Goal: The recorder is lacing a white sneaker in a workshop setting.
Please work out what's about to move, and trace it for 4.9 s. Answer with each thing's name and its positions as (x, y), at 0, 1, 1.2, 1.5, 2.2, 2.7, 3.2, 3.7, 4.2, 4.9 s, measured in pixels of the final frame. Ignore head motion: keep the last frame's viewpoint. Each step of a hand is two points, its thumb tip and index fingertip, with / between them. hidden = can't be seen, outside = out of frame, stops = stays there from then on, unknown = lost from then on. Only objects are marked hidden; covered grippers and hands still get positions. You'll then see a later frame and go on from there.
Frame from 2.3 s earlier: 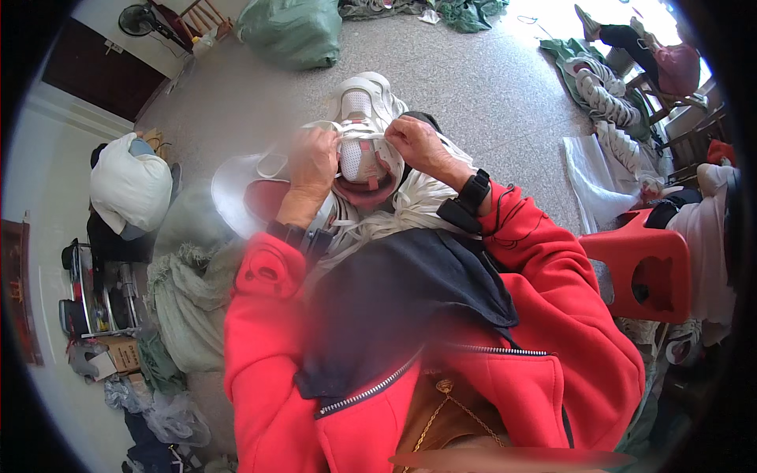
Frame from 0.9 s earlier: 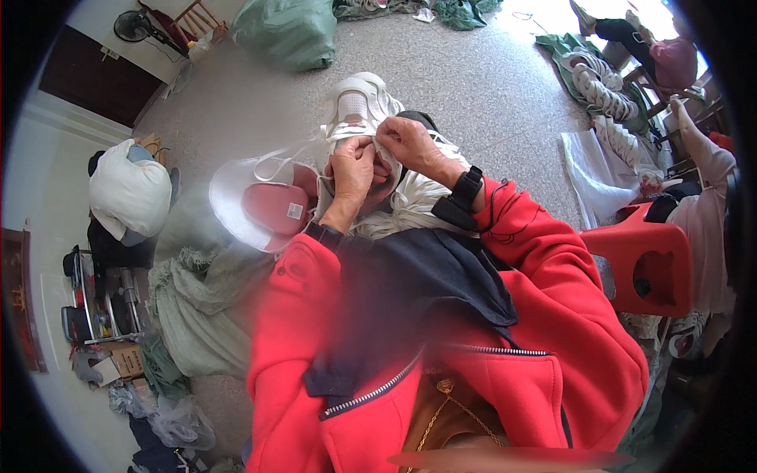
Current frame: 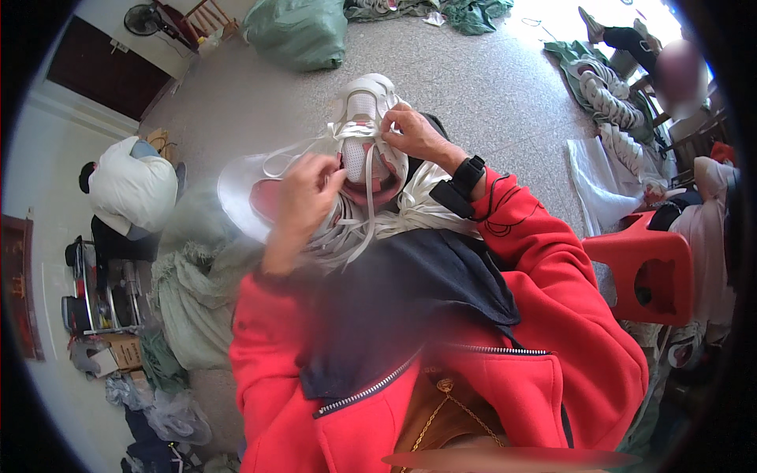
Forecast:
white shoelace: (361, 135) (361, 144) (358, 132) (344, 131) (366, 142) (372, 141) (375, 142) (375, 144) (378, 143) (368, 147)
left hand: (342, 176)/(335, 169) (328, 270)/(319, 266) (351, 165)/(329, 146) (334, 151)/(328, 131) (334, 155)/(331, 156) (333, 130)/(331, 127) (359, 131)/(356, 126) (353, 151)/(344, 150) (351, 155)/(345, 145) (356, 178)/(356, 174)
right hand: (386, 137)/(383, 126) (382, 157)/(380, 141) (367, 152)/(363, 144) (355, 165)/(347, 145) (448, 147)/(453, 149) (435, 148)/(431, 137) (391, 151)/(398, 153) (425, 156)/(438, 163) (436, 148)/(436, 140) (382, 153)/(386, 146)

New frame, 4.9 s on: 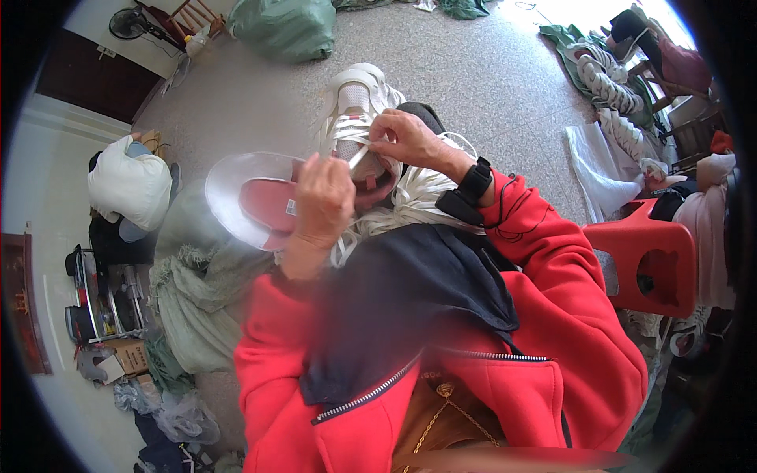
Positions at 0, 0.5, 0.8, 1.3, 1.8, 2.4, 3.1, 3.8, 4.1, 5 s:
white shoelace: (357, 142) (358, 136) (362, 140) (360, 139) (350, 136) (387, 119) (364, 117) (265, 111) (335, 129) (350, 132)
left hand: (345, 175)/(345, 172) (342, 185)/(347, 177) (357, 163)/(363, 152) (354, 160)/(360, 148) (358, 152)/(360, 146) (351, 158)/(351, 143) (360, 154)/(364, 142) (358, 154)/(359, 141) (358, 155)/(359, 140) (356, 144)/(356, 136)
right hand: (373, 146)/(376, 139) (376, 153)/(374, 153) (384, 151)/(380, 146) (376, 147)/(377, 152) (387, 160)/(390, 162) (422, 115)/(430, 129) (428, 110)/(447, 119) (258, 91)/(261, 107) (356, 141)/(361, 143) (410, 124)/(420, 134)

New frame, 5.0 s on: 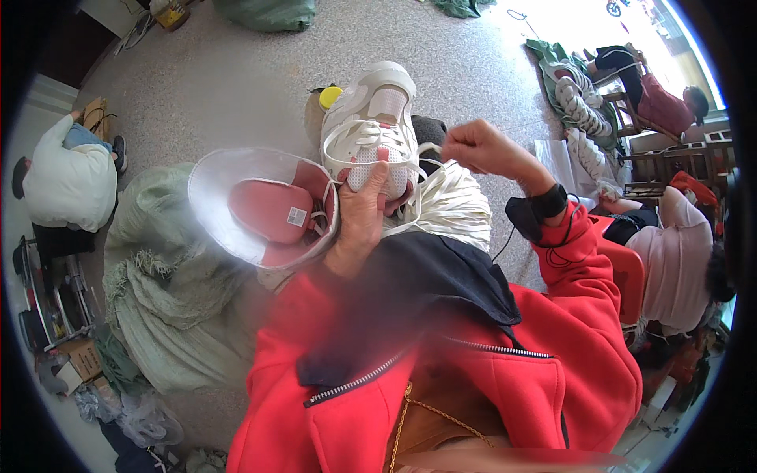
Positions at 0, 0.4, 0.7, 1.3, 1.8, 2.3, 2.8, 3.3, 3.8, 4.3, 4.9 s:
white shoelace: (371, 144) (357, 143) (351, 137) (346, 138) (347, 140) (345, 142) (349, 143) (362, 141) (349, 134) (353, 127) (353, 120)
left hand: (381, 160)/(375, 148) (381, 169)/(379, 152) (390, 173)/(379, 154) (392, 172)/(379, 153) (390, 173)/(377, 152) (393, 175)/(381, 156) (392, 177)/(384, 159) (407, 172)/(399, 160) (395, 162)/(381, 140) (394, 156)/(394, 152) (402, 155)/(399, 145)
right hand: (443, 151)/(447, 162) (390, 156)/(397, 164) (380, 150)/(387, 147) (381, 147)/(376, 140) (375, 150)/(378, 146) (378, 160)/(383, 152) (380, 158)/(387, 152) (404, 156)/(407, 154) (388, 147)/(393, 141) (391, 135)/(388, 135) (396, 127)/(389, 124)

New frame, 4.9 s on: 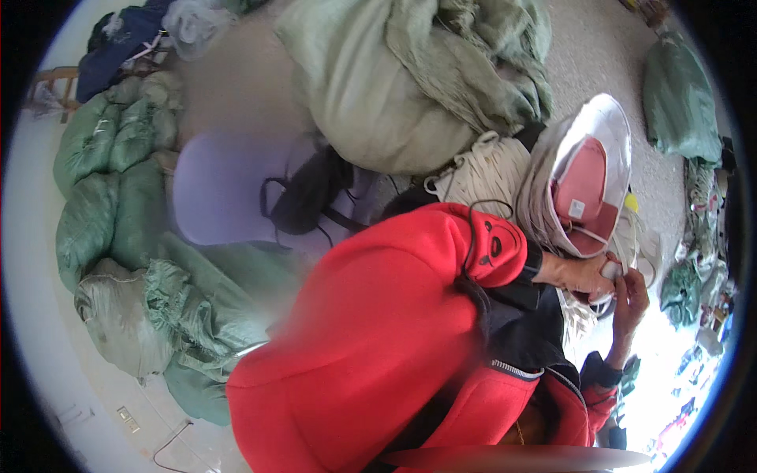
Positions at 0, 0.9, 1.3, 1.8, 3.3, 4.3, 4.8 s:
left hand: (611, 295)/(615, 290) (605, 287)/(602, 287) (608, 297)/(609, 293) (610, 300)/(618, 286) (574, 301)/(576, 294) (559, 307)/(566, 300) (587, 303)/(581, 299)
right hand: (622, 281)/(624, 275) (617, 271)/(620, 272) (621, 277)/(623, 276) (624, 283)/(624, 286) (632, 265)/(632, 268) (623, 266)/(620, 272) (623, 270)/(619, 276)

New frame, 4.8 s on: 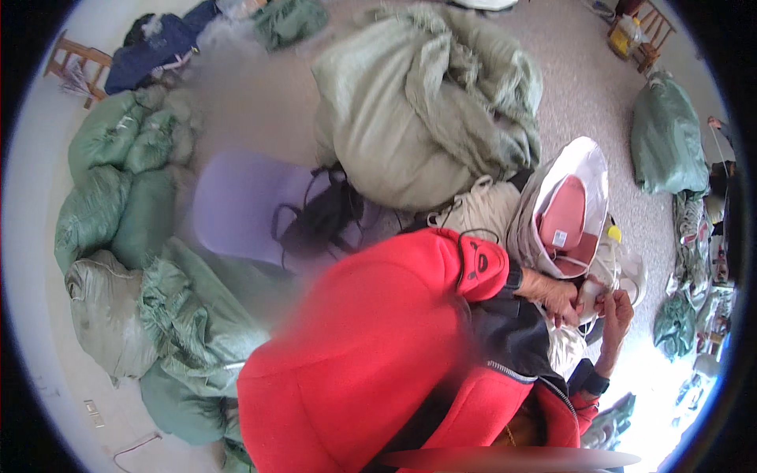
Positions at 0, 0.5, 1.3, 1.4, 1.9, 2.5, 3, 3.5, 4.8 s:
white and pink sneaker: (608, 281) (617, 296) (627, 297) (628, 294) (617, 284) (613, 279) (609, 281) (602, 291) (597, 283)
white shoelace: (612, 272) (618, 288) hidden hidden hidden hidden hidden (615, 277) (603, 275)
left hand: (574, 327)/(568, 325) (572, 355)/(571, 352) (595, 360)/(596, 358) (595, 359)/(596, 356) (578, 337)/(582, 337) (566, 336)/(575, 333) (565, 338)/(573, 336) (447, 171)/(452, 167) (471, 208)/(473, 217)
right hand: (607, 295)/(604, 301) (614, 308)/(610, 316) (625, 297)/(622, 305) (623, 299)/(622, 307) (620, 294)/(619, 301) (622, 290)/(619, 298) (623, 291)/(619, 299) (618, 293)/(616, 302) (607, 294)/(604, 301)

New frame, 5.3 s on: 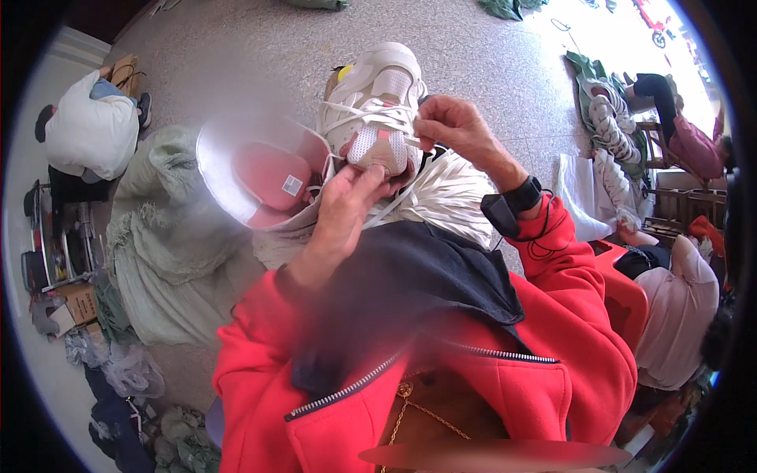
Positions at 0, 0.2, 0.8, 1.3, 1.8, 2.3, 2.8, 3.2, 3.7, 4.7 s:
white shoelace: (371, 118) (371, 116) (355, 120) (358, 125) (367, 123) (368, 123) (370, 125) (392, 140) stops
left hand: (380, 168)/(386, 154) (390, 143)/(381, 130) (392, 156)/(383, 141) (383, 145)/(389, 141) (368, 141)/(385, 137) (364, 142)/(380, 135) (377, 142)/(386, 141) (388, 156)/(382, 138) (381, 154)/(382, 135) (380, 154)/(375, 131)
right hand: (416, 125)/(418, 127) (397, 124)/(399, 125) (387, 126)/(386, 126) (388, 144)/(393, 140) (399, 152)/(401, 142) (390, 154)/(395, 143) (393, 155)/(396, 147) (508, 171)/(511, 173) (422, 158)/(422, 153) (426, 183)/(410, 185)

